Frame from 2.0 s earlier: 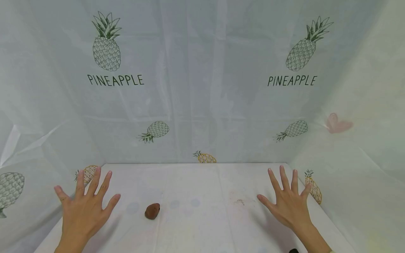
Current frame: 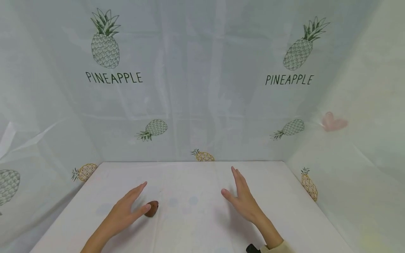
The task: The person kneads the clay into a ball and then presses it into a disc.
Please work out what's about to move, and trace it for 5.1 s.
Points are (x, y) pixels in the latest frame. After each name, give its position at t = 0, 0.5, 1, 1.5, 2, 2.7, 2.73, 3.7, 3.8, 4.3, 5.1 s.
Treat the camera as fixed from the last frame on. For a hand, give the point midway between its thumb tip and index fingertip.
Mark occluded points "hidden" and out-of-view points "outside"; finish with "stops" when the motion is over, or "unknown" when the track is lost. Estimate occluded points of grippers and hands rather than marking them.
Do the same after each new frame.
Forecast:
brown clay: (151, 209) (151, 209) (151, 207) (167, 196) (193, 185) (206, 180) (206, 180) (215, 178) (215, 178) (207, 182) (206, 184)
left hand: (146, 196) (156, 203) (157, 210) (173, 196) (197, 185) (210, 178) (210, 178) (219, 176) (218, 175) (201, 174) (194, 160)
right hand: (229, 180) (219, 182) (208, 184) (203, 179) (209, 164) (226, 153) (226, 153) (234, 150) (233, 150) (224, 153) (223, 155)

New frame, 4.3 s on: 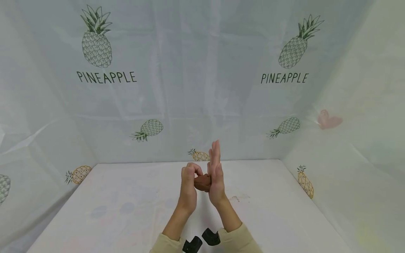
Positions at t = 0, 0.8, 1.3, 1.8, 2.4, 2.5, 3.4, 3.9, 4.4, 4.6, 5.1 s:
brown clay: (203, 183) (202, 185) (203, 189) (201, 197) (205, 195) (203, 195) (201, 195) (204, 194) (198, 199) (199, 200) (203, 197)
left hand: (197, 174) (190, 161) (181, 160) (181, 157) (187, 165) (185, 165) (184, 159) (192, 166) (184, 165) (183, 161) (190, 162)
right hand: (220, 153) (219, 154) (222, 155) (216, 163) (221, 157) (218, 156) (218, 167) (221, 154) (208, 165) (211, 168) (220, 165)

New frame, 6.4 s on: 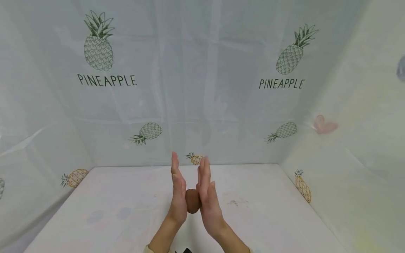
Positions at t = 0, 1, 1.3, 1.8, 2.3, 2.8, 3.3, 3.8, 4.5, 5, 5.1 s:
brown clay: (192, 201) (191, 204) (188, 201) (206, 201) (187, 204) (194, 201) (199, 202) (188, 203) (201, 201) (188, 201) (190, 200)
left hand: (174, 164) (174, 170) (170, 166) (190, 175) (169, 166) (177, 169) (181, 171) (170, 165) (189, 174) (172, 166) (175, 166)
right hand: (211, 170) (204, 169) (206, 169) (222, 161) (202, 169) (214, 165) (212, 165) (203, 169) (212, 164) (204, 168) (209, 166)

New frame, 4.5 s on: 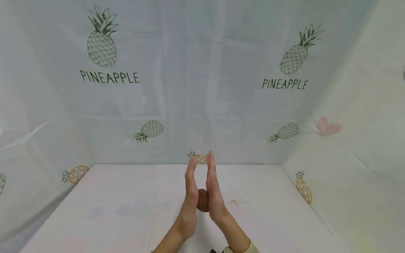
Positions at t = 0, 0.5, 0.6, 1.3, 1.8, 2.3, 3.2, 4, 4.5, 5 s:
brown clay: (202, 200) (190, 200) (191, 199) (207, 198) (186, 201) (194, 198) (192, 200) (210, 198) (195, 200) (195, 198)
left hand: (191, 173) (173, 165) (177, 165) (194, 174) (169, 163) (180, 166) (175, 166) (199, 176) (185, 168) (182, 167)
right hand: (214, 163) (206, 167) (211, 165) (223, 160) (201, 169) (214, 164) (203, 168) (229, 158) (205, 165) (214, 165)

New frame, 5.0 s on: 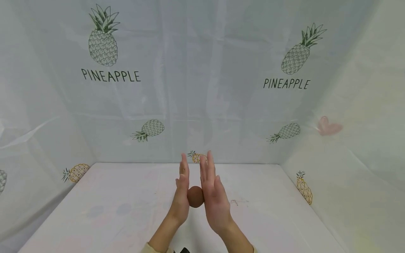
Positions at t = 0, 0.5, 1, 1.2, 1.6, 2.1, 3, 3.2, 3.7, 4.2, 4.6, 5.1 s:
brown clay: (196, 197) (206, 199) (186, 200) (191, 198) (208, 198) (199, 199) (206, 200) (198, 201) (196, 199) (211, 200) (194, 201) (192, 198)
left hand: (183, 166) (196, 173) (171, 161) (177, 164) (196, 172) (187, 167) (197, 173) (189, 169) (183, 165) (201, 175) (181, 164) (177, 163)
right hand: (215, 164) (216, 161) (198, 171) (207, 168) (223, 161) (206, 167) (216, 162) (205, 166) (209, 167) (226, 159) (202, 167) (209, 167)

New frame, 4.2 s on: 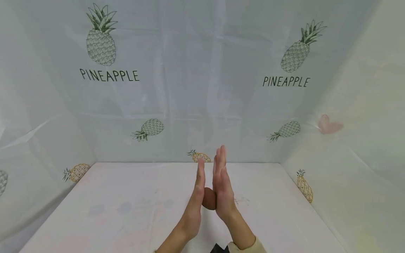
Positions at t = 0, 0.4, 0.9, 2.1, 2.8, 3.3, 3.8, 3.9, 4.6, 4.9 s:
brown clay: (209, 199) (191, 200) (189, 197) (195, 199) (189, 199) (207, 197) (202, 199) (197, 199) (206, 199) (201, 200)
left hand: (199, 174) (179, 164) (175, 162) (183, 165) (177, 163) (197, 172) (196, 172) (189, 168) (195, 172) (191, 171)
right hand: (224, 158) (200, 166) (206, 166) (207, 168) (200, 168) (224, 160) (209, 161) (204, 163) (221, 160) (208, 163)

